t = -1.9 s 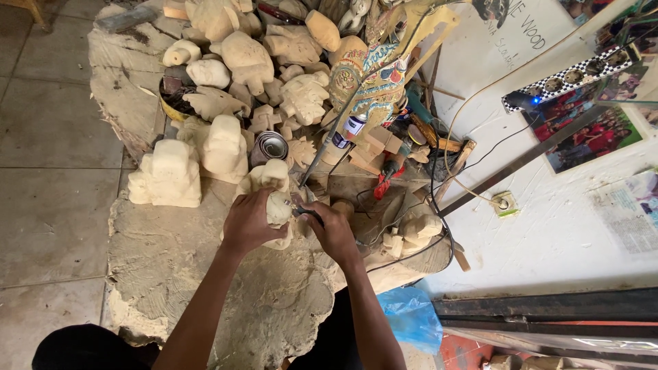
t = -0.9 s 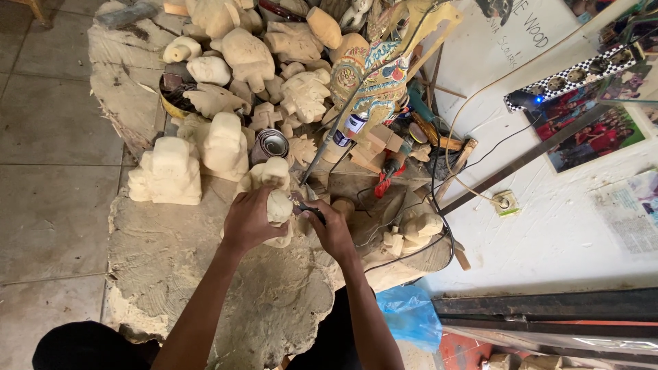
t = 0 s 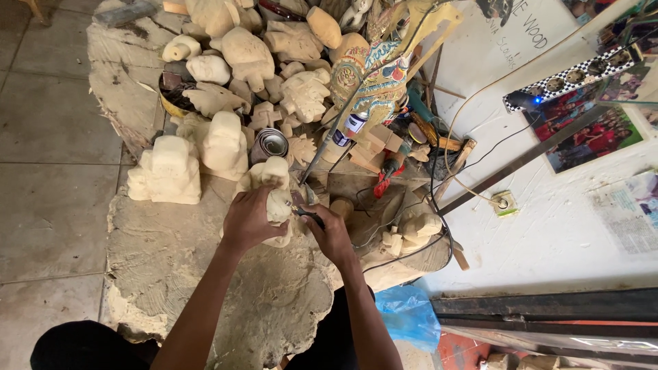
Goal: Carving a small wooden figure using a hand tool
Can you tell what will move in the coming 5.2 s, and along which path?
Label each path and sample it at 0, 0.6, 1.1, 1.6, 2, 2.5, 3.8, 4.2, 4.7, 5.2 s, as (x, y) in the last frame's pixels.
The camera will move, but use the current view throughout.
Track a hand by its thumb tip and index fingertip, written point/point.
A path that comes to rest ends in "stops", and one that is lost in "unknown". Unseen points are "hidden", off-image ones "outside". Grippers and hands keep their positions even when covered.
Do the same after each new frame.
left hand: (286, 226)/(273, 190) (285, 227)/(272, 188) (284, 227)/(272, 189) (284, 226)/(273, 189) (285, 226)/(273, 189) (279, 223)/(282, 184) (283, 210)/(274, 174) stops
right hand: (303, 213)/(299, 204) (304, 216)/(302, 208) (302, 219)/(302, 212) (298, 222)/(298, 213) (299, 224)/(298, 216) (302, 229)/(302, 218) (301, 214)/(299, 206) stops

